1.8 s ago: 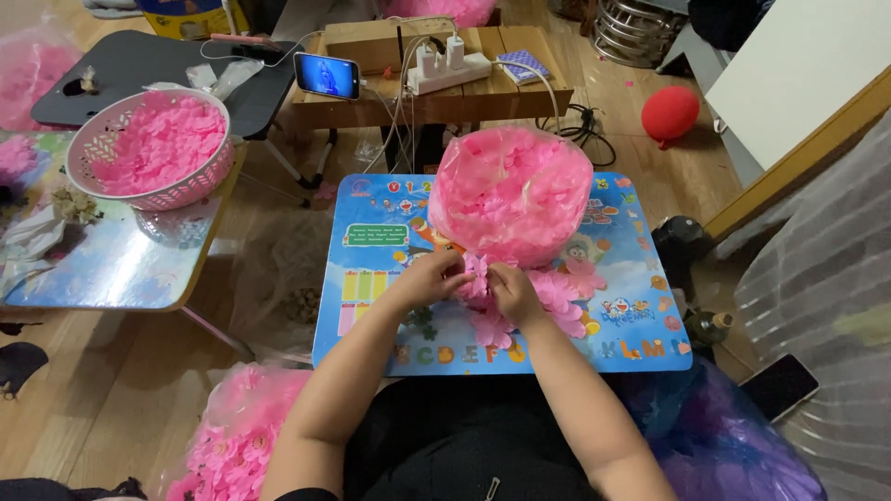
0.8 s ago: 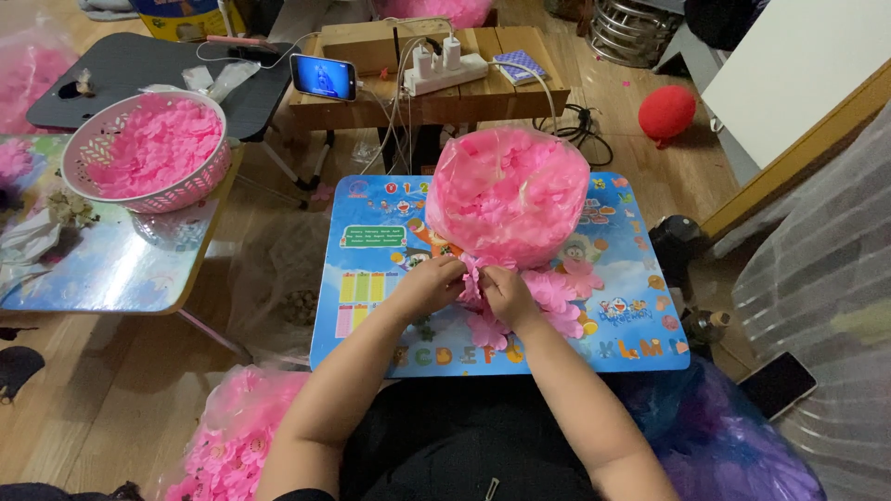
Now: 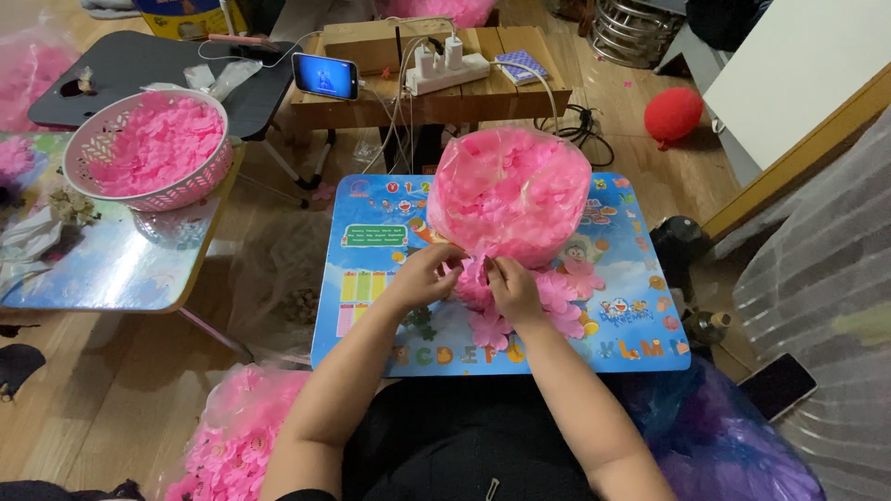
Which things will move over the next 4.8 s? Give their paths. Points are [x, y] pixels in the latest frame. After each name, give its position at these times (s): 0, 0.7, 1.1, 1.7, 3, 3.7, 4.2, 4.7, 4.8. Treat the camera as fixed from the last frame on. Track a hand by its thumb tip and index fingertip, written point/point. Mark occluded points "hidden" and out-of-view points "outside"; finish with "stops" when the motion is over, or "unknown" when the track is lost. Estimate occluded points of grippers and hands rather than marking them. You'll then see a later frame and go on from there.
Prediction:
pink artificial flower: [475, 271] [478, 259] [476, 257] [395, 224] stops
left hand: [462, 273]/[464, 255] [460, 265]/[464, 254] [466, 272]/[465, 248] [392, 231]/[377, 212] [430, 243]/[431, 231] [445, 274]/[445, 256] [451, 275]/[449, 259] [456, 289]/[457, 265] [455, 285]/[462, 244]
right hand: [488, 266]/[490, 282] [479, 273]/[493, 281] [478, 273]/[489, 278] [500, 260]/[498, 275] [506, 207]/[511, 213] [461, 275]/[465, 281] [461, 276]/[462, 282] [459, 280]/[459, 285] [465, 272]/[460, 277]

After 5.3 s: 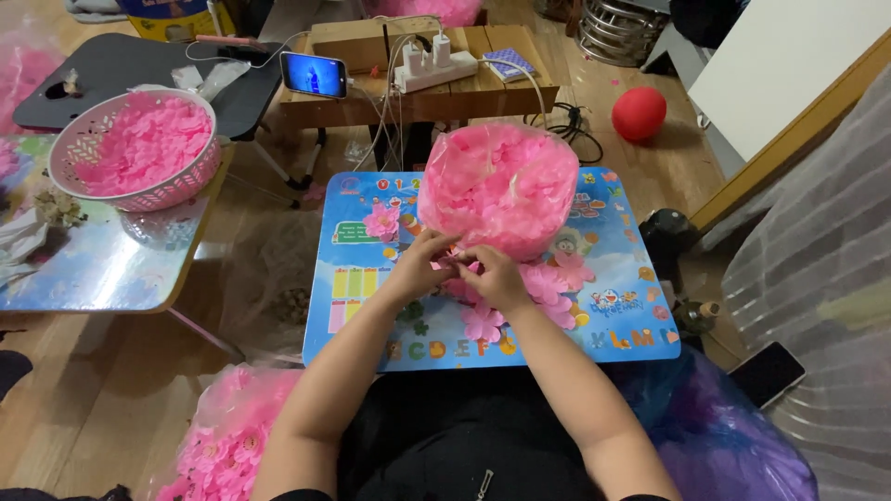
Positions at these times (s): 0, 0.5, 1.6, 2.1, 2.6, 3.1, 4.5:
pink artificial flower: [454, 257] [433, 242] [446, 246] [458, 248] [456, 247] [454, 248] [424, 238]
left hand: [459, 274]/[461, 238] [430, 249]/[435, 234] [448, 256]/[443, 238] [460, 266]/[457, 255] [460, 263]/[454, 255] [459, 263]/[450, 251] [439, 241]/[429, 227]
right hand: [455, 268]/[460, 258] [471, 292]/[476, 272] [476, 249]/[478, 240] [466, 245]/[469, 238] [462, 247]/[461, 245] [462, 254]/[457, 251] [452, 271]/[454, 252]

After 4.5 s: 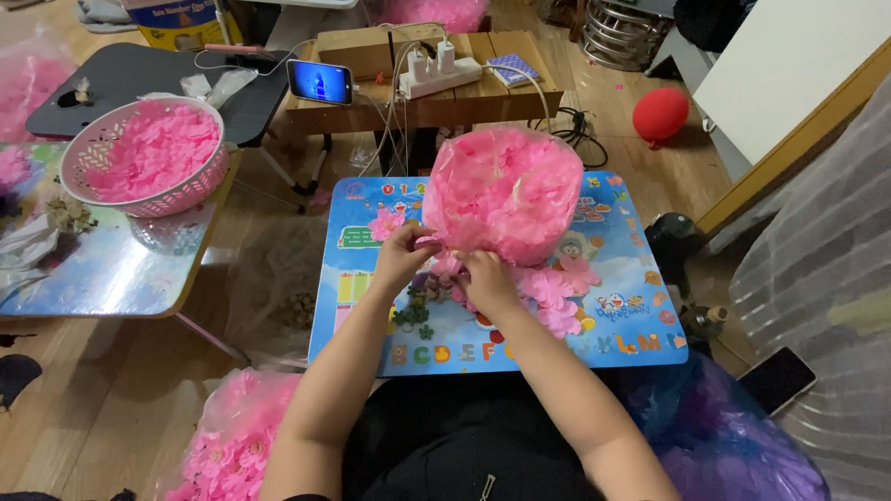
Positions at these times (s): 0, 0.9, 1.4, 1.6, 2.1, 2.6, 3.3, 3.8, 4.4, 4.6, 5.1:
pink artificial flower: [427, 244] [447, 258] [438, 251] [434, 246] [420, 245] [459, 264] [460, 258] [459, 260] [457, 254] stops
left hand: [442, 246]/[433, 233] [454, 273]/[455, 257] [438, 260]/[438, 247] [440, 259]/[438, 241] [426, 249]/[420, 237] [461, 277]/[456, 262] [460, 272]/[461, 265] [466, 271]/[456, 260] [464, 269]/[450, 253] [460, 262]/[446, 253] [460, 262]/[446, 251]
right hand: [456, 277]/[457, 257] [448, 282]/[457, 268] [444, 292]/[448, 269] [453, 284]/[451, 268] [479, 248]/[475, 240] [473, 255]/[469, 260] [468, 252]/[471, 256] [466, 257]/[471, 263] [474, 255]/[466, 258] [473, 254]/[467, 262] [465, 260]/[459, 256]

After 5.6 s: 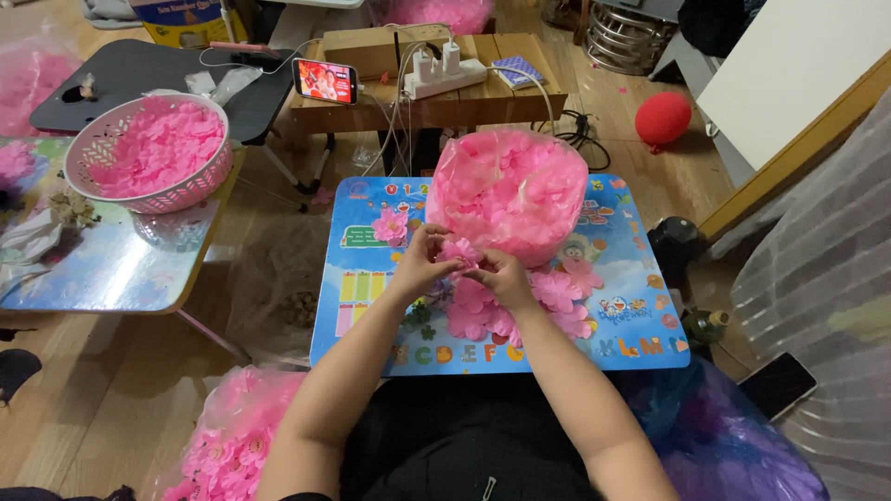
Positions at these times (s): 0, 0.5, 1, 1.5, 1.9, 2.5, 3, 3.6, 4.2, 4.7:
pink artificial flower: [461, 252] [464, 254] [473, 251] [469, 255] [468, 256] [461, 267] [461, 271] [462, 271] [459, 273] [455, 278]
left hand: [466, 264]/[446, 230] [465, 269]/[455, 227] [418, 286]/[418, 279] [424, 267]/[419, 260] [421, 259]/[417, 256] [441, 250]/[449, 242] [453, 261]/[460, 253] [454, 265]/[456, 259] [447, 251]/[454, 245] [452, 262]/[446, 260]
right hand: [459, 273]/[464, 262] [461, 273]/[466, 258] [468, 264]/[487, 243] [475, 271]/[482, 244] [477, 267]/[475, 247] [464, 280]/[464, 265] [463, 279]/[459, 270] [465, 279]/[463, 269] [464, 285]/[463, 273] [465, 285]/[457, 278]

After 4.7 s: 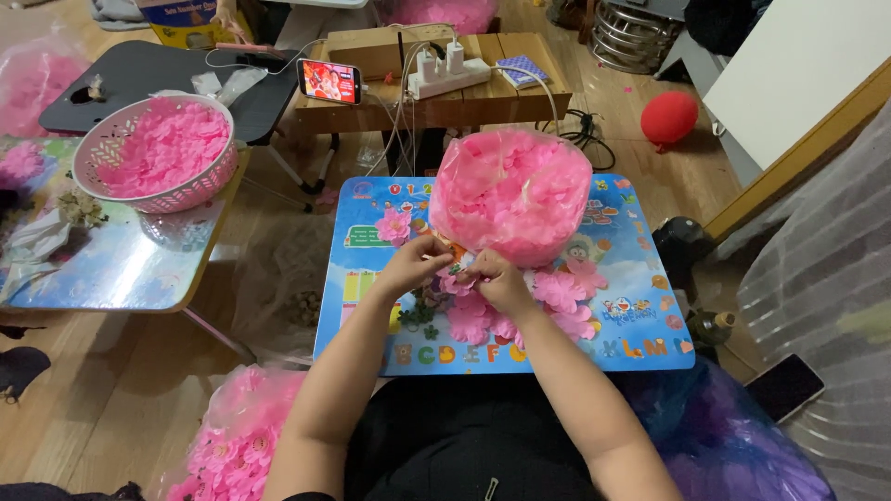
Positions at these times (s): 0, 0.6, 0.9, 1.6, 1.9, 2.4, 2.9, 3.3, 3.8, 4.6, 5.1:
pink artificial flower: [457, 277] [457, 280] [456, 281] [458, 279] [456, 280] [453, 282] [454, 250] [455, 270] [461, 271] [463, 275] [468, 271]
left hand: [454, 261]/[448, 259] [459, 274]/[446, 271] [450, 281]/[454, 270] [451, 276]/[457, 269] [454, 269]/[442, 262] [449, 281]/[454, 272] [440, 258]/[441, 255] [446, 277]/[445, 269] [450, 282]/[452, 274] [459, 276]/[452, 277] [466, 281]/[460, 273]
right hand: [467, 284]/[459, 277] [471, 285]/[457, 283] [472, 286]/[457, 282] [474, 283]/[460, 280] [471, 285]/[461, 284] [473, 289]/[459, 287] [462, 271]/[482, 241] [452, 281]/[464, 263] [465, 278]/[472, 277] [465, 272]/[475, 280] [469, 268]/[474, 287]

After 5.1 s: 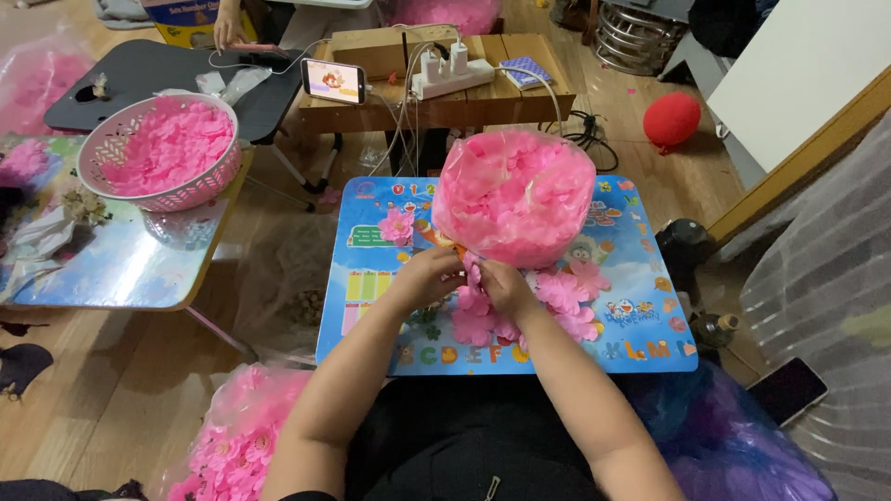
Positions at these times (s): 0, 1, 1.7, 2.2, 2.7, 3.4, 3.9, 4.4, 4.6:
left hand: [470, 281]/[464, 273] [466, 275]/[460, 269] [459, 274]/[457, 279] [465, 280]/[459, 288] [464, 277]/[464, 267] [461, 283]/[458, 280] [463, 274]/[467, 269] [461, 270]/[456, 283] [460, 282]/[453, 288]
right hand: [473, 268]/[477, 287] [476, 265]/[485, 285] [470, 268]/[478, 282] [474, 271]/[477, 288] [481, 265]/[481, 285] [470, 273]/[470, 275] [482, 267]/[473, 277] [471, 267]/[473, 264] [468, 275]/[475, 281]

